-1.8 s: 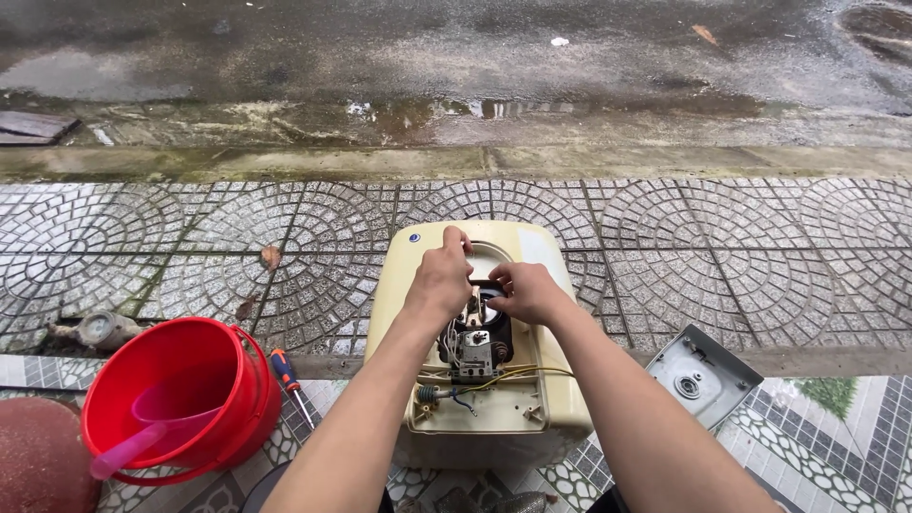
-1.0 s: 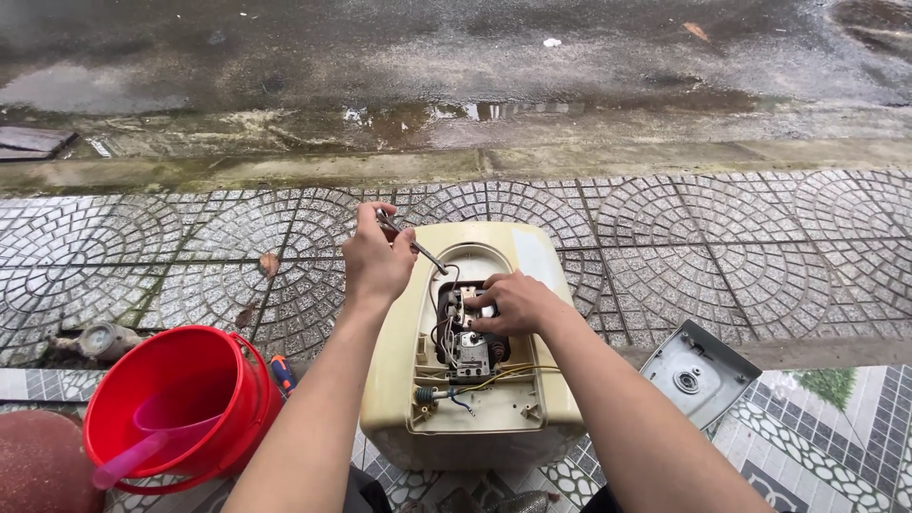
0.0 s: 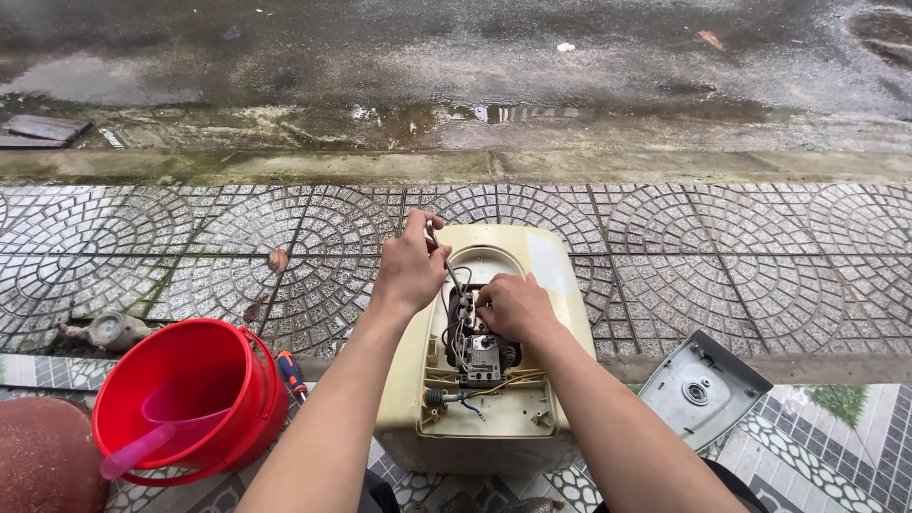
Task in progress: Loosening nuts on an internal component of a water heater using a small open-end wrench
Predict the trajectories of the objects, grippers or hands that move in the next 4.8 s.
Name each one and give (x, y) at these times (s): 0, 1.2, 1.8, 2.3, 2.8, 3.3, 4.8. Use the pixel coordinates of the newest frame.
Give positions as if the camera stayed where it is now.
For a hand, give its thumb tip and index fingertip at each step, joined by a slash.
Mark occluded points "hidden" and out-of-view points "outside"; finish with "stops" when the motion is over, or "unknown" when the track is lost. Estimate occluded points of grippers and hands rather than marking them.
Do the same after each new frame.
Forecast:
small metal wrench: (442, 256) (479, 273) (480, 272) (450, 254) (458, 261) (477, 271) (438, 260)
left hand: (448, 250)/(442, 230) (488, 277)/(484, 262) (489, 272)/(476, 262) (460, 254)/(447, 244) (465, 264)/(456, 252) (485, 274)/(479, 263) (447, 253)/(429, 240)
right hand: (480, 311)/(476, 309) (500, 303)/(497, 295) (495, 308)/(496, 298) (482, 312)/(482, 300) (483, 309)/(480, 309) (492, 311)/(488, 298) (484, 309)/(482, 311)

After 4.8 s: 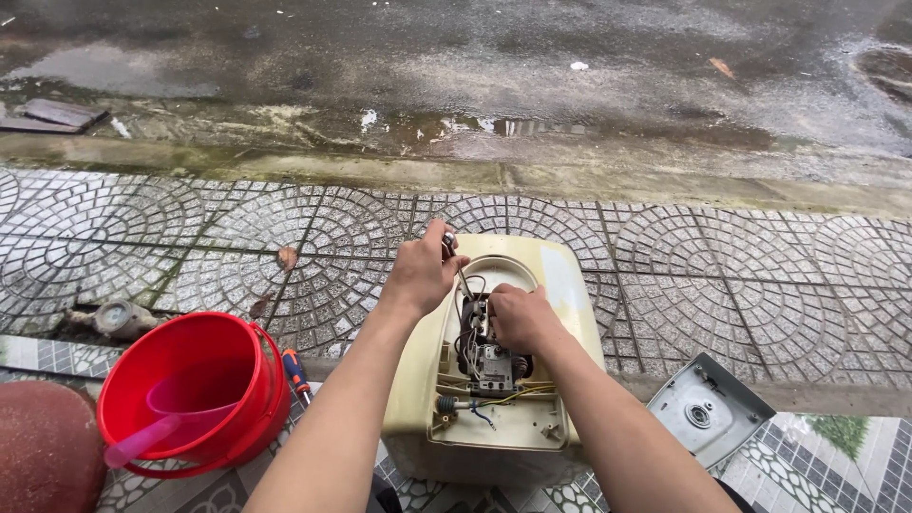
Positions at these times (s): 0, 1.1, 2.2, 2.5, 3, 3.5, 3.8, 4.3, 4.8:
small metal wrench: (457, 268) (490, 282) (498, 283) (488, 267) (463, 267) (472, 272) (475, 274) (473, 273) (499, 285)
left hand: (467, 261)/(450, 247) (495, 285)/(492, 271) (508, 280)/(490, 268) (498, 253)/(479, 244) (475, 263)/(459, 251) (479, 266)/(466, 254) (483, 269)/(471, 259) (486, 272)/(474, 260) (506, 285)/(500, 274)
right hand: (496, 320)/(494, 321) (503, 325)/(498, 312) (500, 326)/(499, 318) (500, 325)/(497, 317) (491, 321)/(499, 316) (493, 320)/(502, 318) (497, 319)/(501, 312) (496, 324)/(499, 318) (525, 294)/(524, 284)

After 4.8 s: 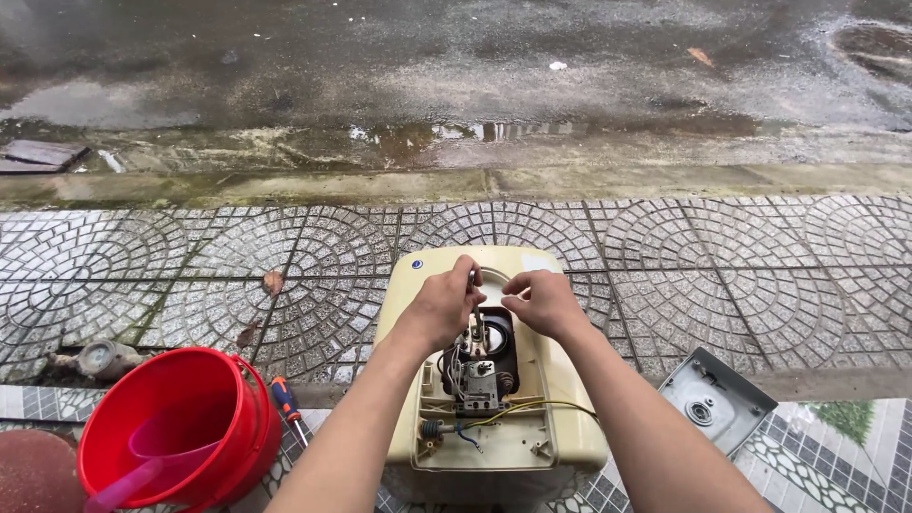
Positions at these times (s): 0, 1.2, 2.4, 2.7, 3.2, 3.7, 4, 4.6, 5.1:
small metal wrench: (475, 299) (468, 284) (438, 283) (472, 296) (479, 297) (456, 286) (420, 289) (417, 291) (446, 293)
left hand: (482, 298)/(475, 288) (479, 274)/(459, 264) (449, 273)/(431, 265) (480, 294)/(471, 281) (484, 301)/(479, 289) (464, 276)/(444, 269) (426, 278)/(410, 270) (429, 282)/(412, 274) (459, 295)/(448, 283)
right hand: (505, 304)/(504, 294) (488, 334)/(484, 322) (482, 331)/(486, 316) (504, 336)/(505, 324) (498, 344)/(494, 329) (491, 340)/(485, 329) (479, 337)/(478, 333) (475, 335)/(480, 329) (502, 334)/(504, 320)

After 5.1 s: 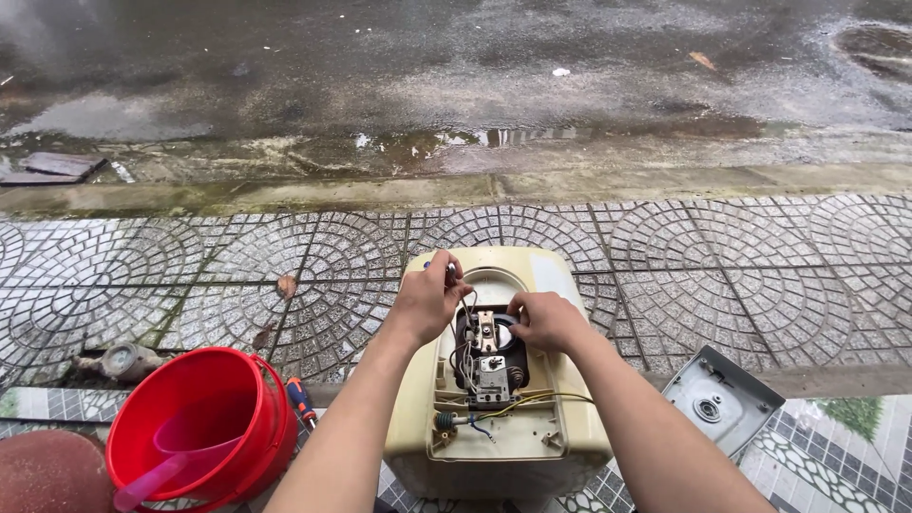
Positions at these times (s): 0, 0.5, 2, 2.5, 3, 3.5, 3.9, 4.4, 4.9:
small metal wrench: (457, 289) (477, 296) (439, 291) (449, 297) (452, 295) (470, 292) (476, 298) (486, 295) (460, 280)
left hand: (471, 291)/(460, 280) (485, 298)/(481, 287) (453, 281)/(430, 275) (462, 292)/(445, 282) (468, 292)/(453, 284) (478, 293)/(472, 282) (481, 304)/(480, 288) (487, 300)/(483, 286) (466, 274)/(448, 262)
right hand: (512, 331)/(513, 317) (508, 336)/(505, 324) (479, 336)/(486, 327) (492, 334)/(495, 326) (488, 327)/(493, 314) (513, 326)/(512, 319) (509, 329)/(509, 321) (510, 330)/(509, 322) (502, 334)/(501, 324)

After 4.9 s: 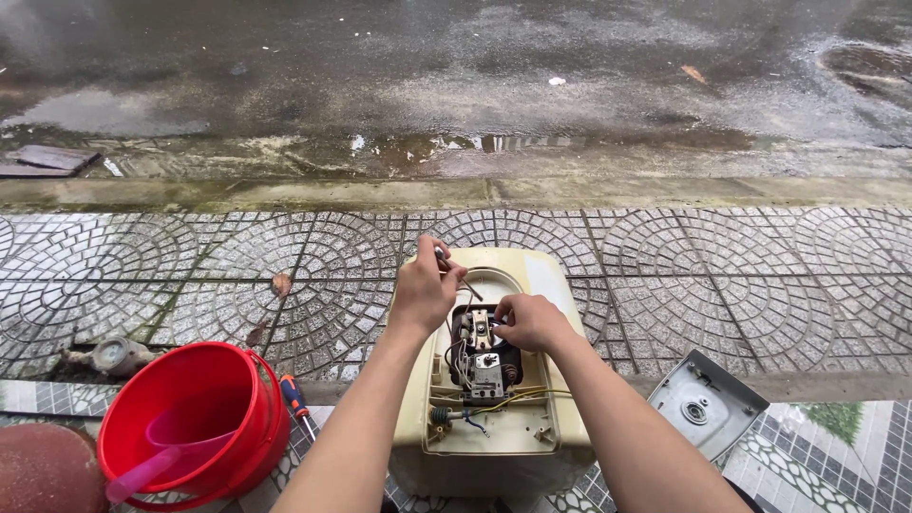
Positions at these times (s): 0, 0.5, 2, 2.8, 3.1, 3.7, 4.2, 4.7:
small metal wrench: (459, 276) (438, 277) (474, 289) stops
left hand: (465, 271)/(447, 259) (447, 273)/(432, 261) (483, 298)/(478, 281) (480, 297)/(476, 280) (478, 294)/(471, 278) (475, 288)/(467, 272) (476, 295)/(469, 279) (480, 294)/(471, 278)
right hand: (498, 331)/(497, 322) (481, 333)/(483, 325) (513, 295)/(514, 296) (512, 310)/(515, 310) (511, 315)/(515, 315) stops

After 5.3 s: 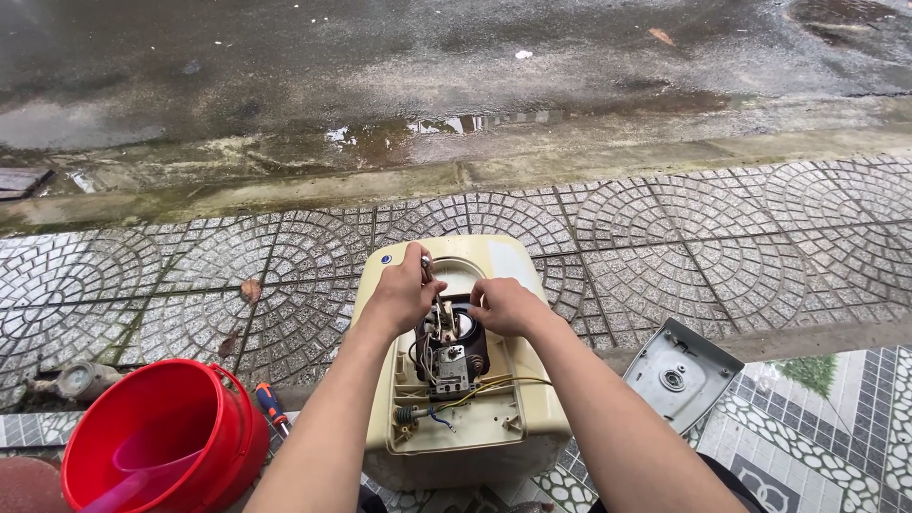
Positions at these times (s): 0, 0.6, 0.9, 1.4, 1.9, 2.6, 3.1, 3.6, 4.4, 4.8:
small metal wrench: (433, 285) (433, 284) (428, 285) (380, 271) (376, 277) (436, 284) (451, 288) (437, 280) (381, 278) (383, 279)
left hand: (440, 288)/(426, 272) (442, 284)/(427, 270) (437, 287)/(423, 274) (377, 262)/(361, 252) (375, 267)/(360, 257) (442, 289)/(439, 267) (453, 290)/(452, 275) (446, 284)/(435, 272) (376, 271)/(366, 261) (380, 271)/(371, 262)
right hand: (470, 312)/(476, 307) (470, 317)/(474, 310) (464, 320)/(467, 312) (447, 327)/(451, 319) (453, 322)/(454, 316) (482, 324)/(474, 316) (479, 330)/(470, 321) (481, 332)/(471, 322) (462, 316)/(458, 313) (449, 324)/(460, 311)

